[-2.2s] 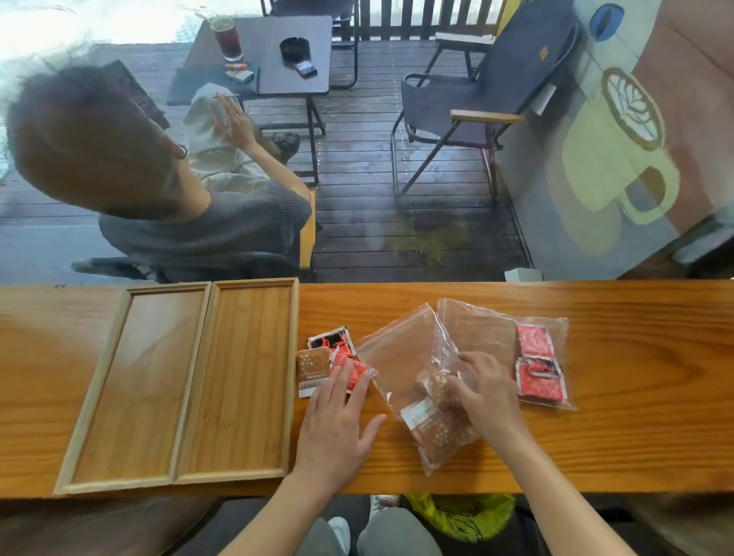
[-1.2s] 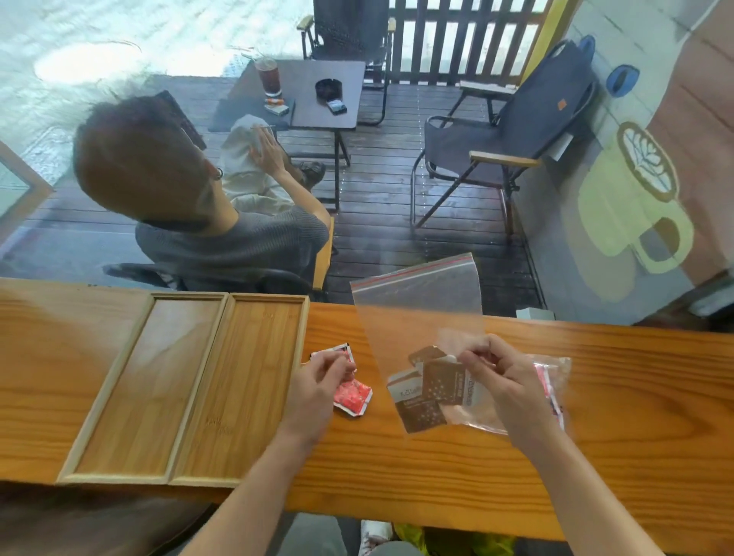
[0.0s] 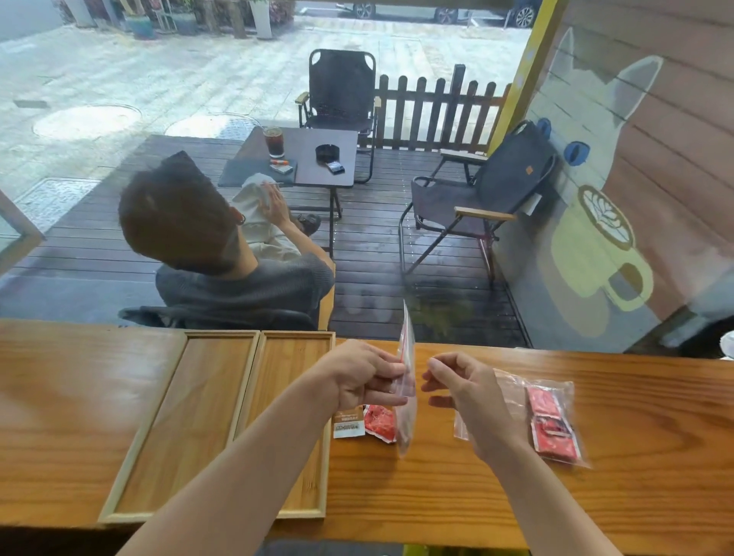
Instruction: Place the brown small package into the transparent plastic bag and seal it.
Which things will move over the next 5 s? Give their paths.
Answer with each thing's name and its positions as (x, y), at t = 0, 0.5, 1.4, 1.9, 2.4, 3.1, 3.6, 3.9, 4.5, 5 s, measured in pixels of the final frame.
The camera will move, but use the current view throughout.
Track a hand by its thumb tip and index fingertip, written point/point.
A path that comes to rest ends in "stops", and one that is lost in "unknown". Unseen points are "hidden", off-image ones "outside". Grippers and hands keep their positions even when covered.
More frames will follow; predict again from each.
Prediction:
clear zip bag: (406, 378) (408, 384) (418, 411) (415, 411) (413, 416) (424, 429) (431, 414) (427, 409) (424, 408) (331, 388)
bunch of brown packets: (405, 418) (406, 435) (402, 453) (404, 440) (399, 444) (412, 440) (428, 430) (418, 435) (414, 420) (317, 406)
left hand: (404, 373)/(413, 374) (426, 391)/(430, 397) (424, 405)/(427, 416) (408, 399)/(401, 388) (426, 383)/(416, 393) (429, 380)/(416, 384) (449, 463)/(434, 409) (409, 427)/(408, 420) (393, 394)/(395, 393) (283, 378)/(293, 371)
right hand: (429, 361)/(423, 364) (415, 370)/(414, 383) (418, 402)/(426, 413) (427, 409)/(445, 423) (418, 397)/(428, 416) (436, 393)/(453, 413) (463, 378)/(474, 412) (448, 404)/(459, 373) (471, 395)/(469, 384) (376, 370)/(373, 363)

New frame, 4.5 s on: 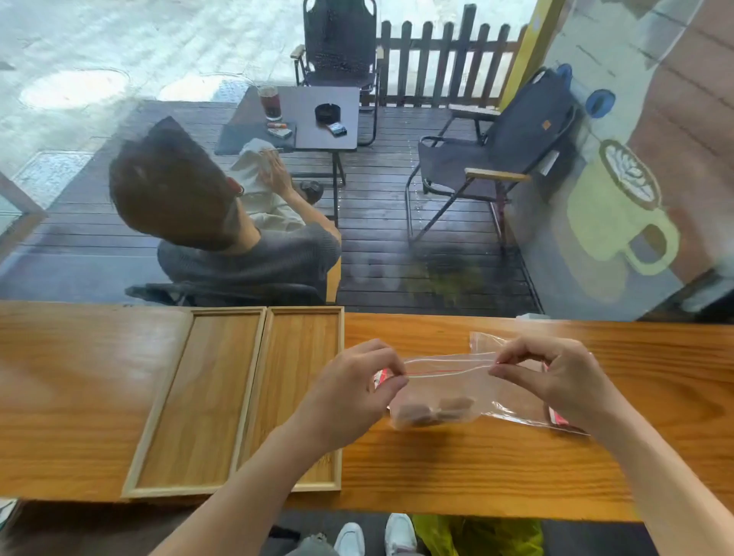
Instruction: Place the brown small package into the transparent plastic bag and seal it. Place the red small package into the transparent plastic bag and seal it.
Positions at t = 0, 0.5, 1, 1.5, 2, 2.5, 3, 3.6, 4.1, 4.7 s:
clear zip bag: (439, 390) (343, 372) (166, 441) (197, 398) (225, 391) (188, 399) (203, 420) (184, 391) (199, 381) (422, 360)
bunch of brown packets: (432, 410) (342, 387) (185, 474) (216, 438) (228, 432) (188, 417) (205, 389) (204, 376) stops
left hand: (407, 375)/(409, 375) (290, 363)/(301, 355) (106, 422)/(103, 421) (135, 370)/(133, 360) (189, 437)/(186, 444) (146, 438)/(141, 447) (155, 435)/(162, 459) (139, 396)/(135, 403) (141, 380)/(149, 393) (372, 363)/(375, 374)
right hand: (490, 375)/(488, 365) (389, 352)/(386, 346) (205, 381)/(199, 383) (216, 340)/(240, 306) (253, 423)/(257, 427) (222, 412)/(220, 429) (220, 408)/(229, 432) (213, 375)/(207, 397) (223, 353)/(219, 374) (472, 361)/(465, 376)

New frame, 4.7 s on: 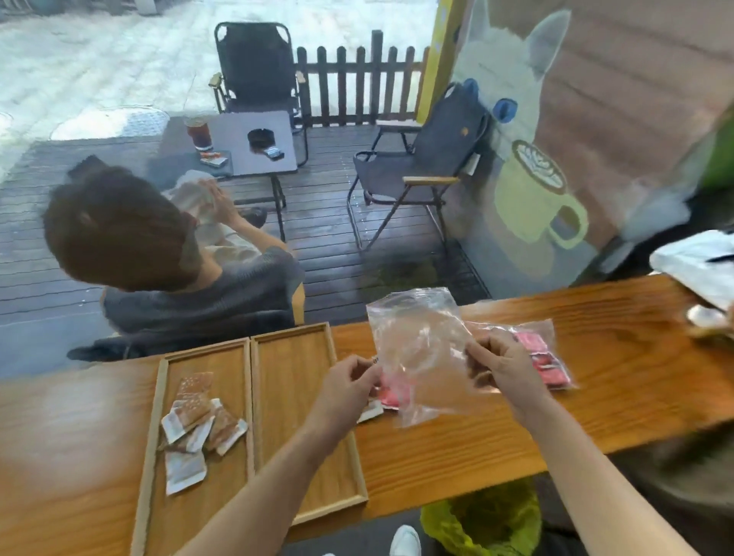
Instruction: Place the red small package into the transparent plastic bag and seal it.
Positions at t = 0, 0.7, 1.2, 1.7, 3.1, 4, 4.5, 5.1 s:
clear zip bag: (422, 353) (491, 423) stops
clear zip bag: (522, 355) (522, 355) (522, 355) (506, 350) (441, 394) (412, 382) (409, 377) (395, 356)
bunch of red packets: (541, 359) (541, 359) (541, 359) (535, 369) (463, 407) (436, 417) (426, 408) (410, 399)
left hand: (380, 365)/(384, 375) (430, 424)/(399, 401) (429, 421)/(401, 397) (427, 427)/(400, 395) (456, 366)/(451, 376) (417, 349)/(417, 364) (438, 345)/(420, 363) (414, 365)/(414, 383)
right hand: (467, 343)/(465, 358) (531, 385)/(531, 388) (510, 321)/(506, 311) (474, 316)/(477, 320) (441, 344)/(448, 349) (409, 377)/(413, 364) (423, 370)/(421, 380) (407, 378)/(413, 388)

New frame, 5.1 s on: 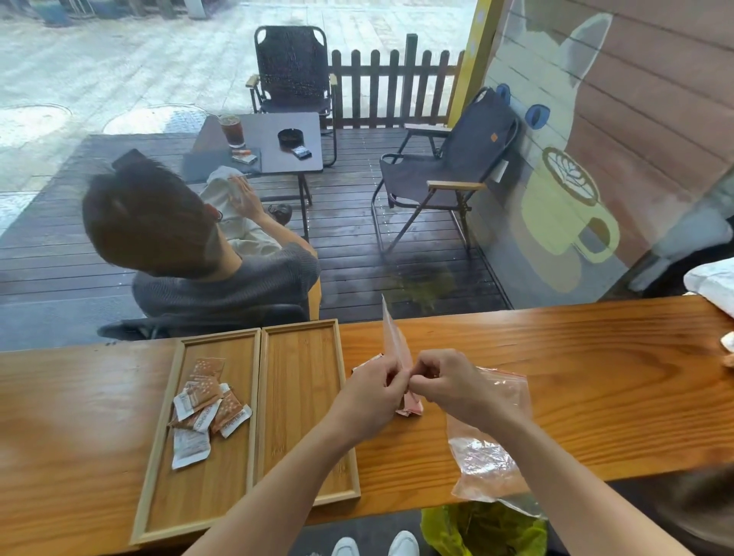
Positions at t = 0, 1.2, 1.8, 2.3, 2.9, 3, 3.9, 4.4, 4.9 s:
clear zip bag: (398, 358) (398, 376) (406, 385) (417, 359) (381, 387) (368, 400) (304, 402) (308, 404) (291, 404)
bunch of red packets: (408, 401) (396, 397) (400, 401) (406, 394) (374, 404) (360, 418) (321, 451) (323, 450) (301, 417)
left hand: (412, 367)/(412, 385) (370, 351)/(372, 350) (392, 339)/(380, 352) (403, 377)/(401, 372) (353, 367)/(357, 372) (335, 379)/(337, 389) (261, 388)/(250, 386) (291, 463)/(285, 469) (256, 451)/(251, 459)
right hand: (405, 379)/(409, 389) (423, 360)/(431, 356) (424, 346)/(450, 373) (444, 330)/(459, 361) (421, 383)/(418, 380) (413, 388)/(411, 386) (322, 363)/(334, 331) (353, 438)/(353, 446) (338, 407)/(342, 425)

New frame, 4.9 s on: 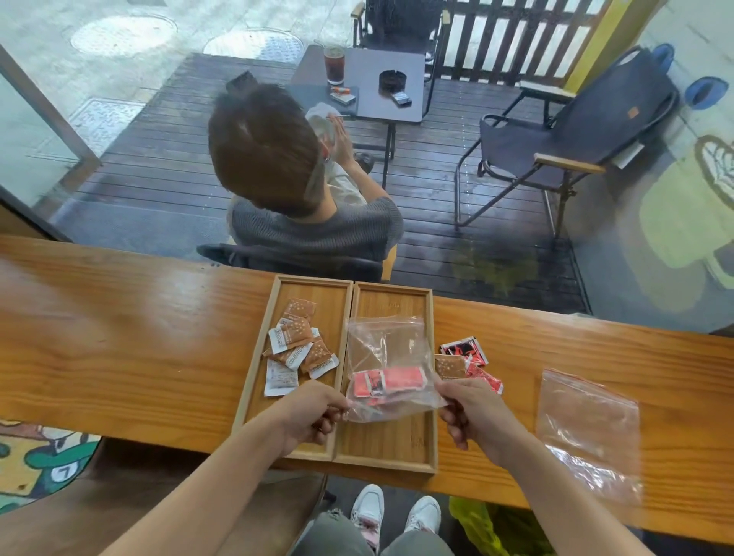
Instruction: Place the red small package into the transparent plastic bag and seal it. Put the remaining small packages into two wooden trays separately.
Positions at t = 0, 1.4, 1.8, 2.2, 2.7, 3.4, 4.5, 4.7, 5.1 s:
clear zip bag: (390, 369) (401, 337) (460, 346) (592, 416) (601, 409) stops
bunch of red packets: (389, 382) (379, 344) stops
single brown packet: (451, 367) (451, 367) (451, 367) (451, 367) (451, 367) (449, 381) (420, 369) (381, 366) (307, 366)
small stack of red packets: (474, 365) (474, 365) (474, 365) (474, 365) (474, 365) (477, 363) (462, 352) (467, 356) (470, 340)
left hand: (347, 404)/(345, 411) (345, 327)/(354, 343) (420, 343)/(427, 361) (499, 382)/(485, 357) (463, 406)/(452, 359) (456, 396)/(447, 371) (414, 359)/(408, 357) (374, 357)/(366, 356) (296, 362)/(294, 360)
right hand: (434, 384)/(439, 404) (440, 321)/(453, 341) (510, 332)/(514, 350) (643, 427)/(636, 437) (652, 442)/(650, 441) (473, 389)/(480, 362) (458, 362)/(463, 343) (459, 369)/(463, 341) (457, 357)/(462, 343)

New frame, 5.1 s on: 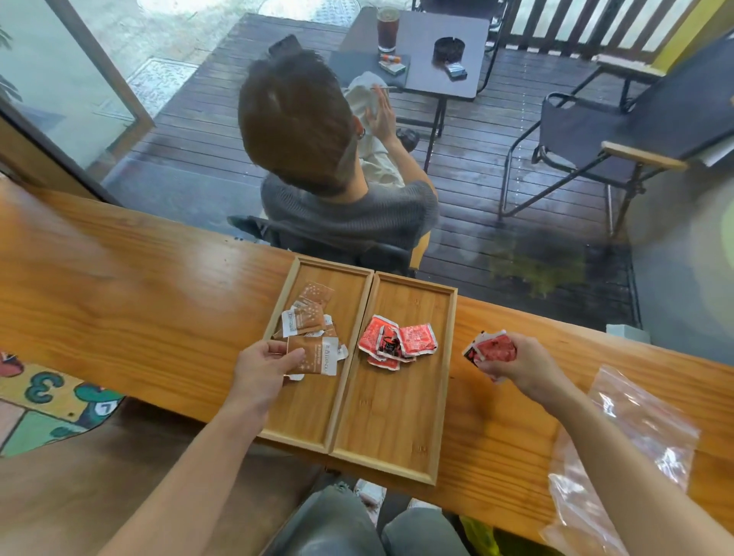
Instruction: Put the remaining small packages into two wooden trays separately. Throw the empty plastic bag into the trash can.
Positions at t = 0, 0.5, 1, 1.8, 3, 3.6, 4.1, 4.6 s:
clear zip bag: (608, 487) (608, 487) (608, 487) (608, 487) (591, 489) outside outside outside
clear zip bag: (631, 445) (631, 445) (631, 445) (631, 445) (622, 451) (733, 530) outside outside
single brown packet: (313, 355) (307, 370) (313, 380) (306, 377) (306, 377) (306, 377) hidden hidden
small stack of red packets: (491, 351) (418, 343) (400, 373) (387, 388) stops
left hand: (303, 350)/(300, 348) (298, 362)/(296, 361) (305, 357)/(296, 350) (446, 446)/(441, 395) (523, 469)/(510, 422) (552, 496)/(553, 436) outside/(618, 506) outside/(616, 508)
right hand: (474, 366)/(482, 351) (393, 360)/(403, 334) (379, 382)/(392, 362) (502, 404)/(503, 399) (621, 496)/(646, 519) outside outside outside

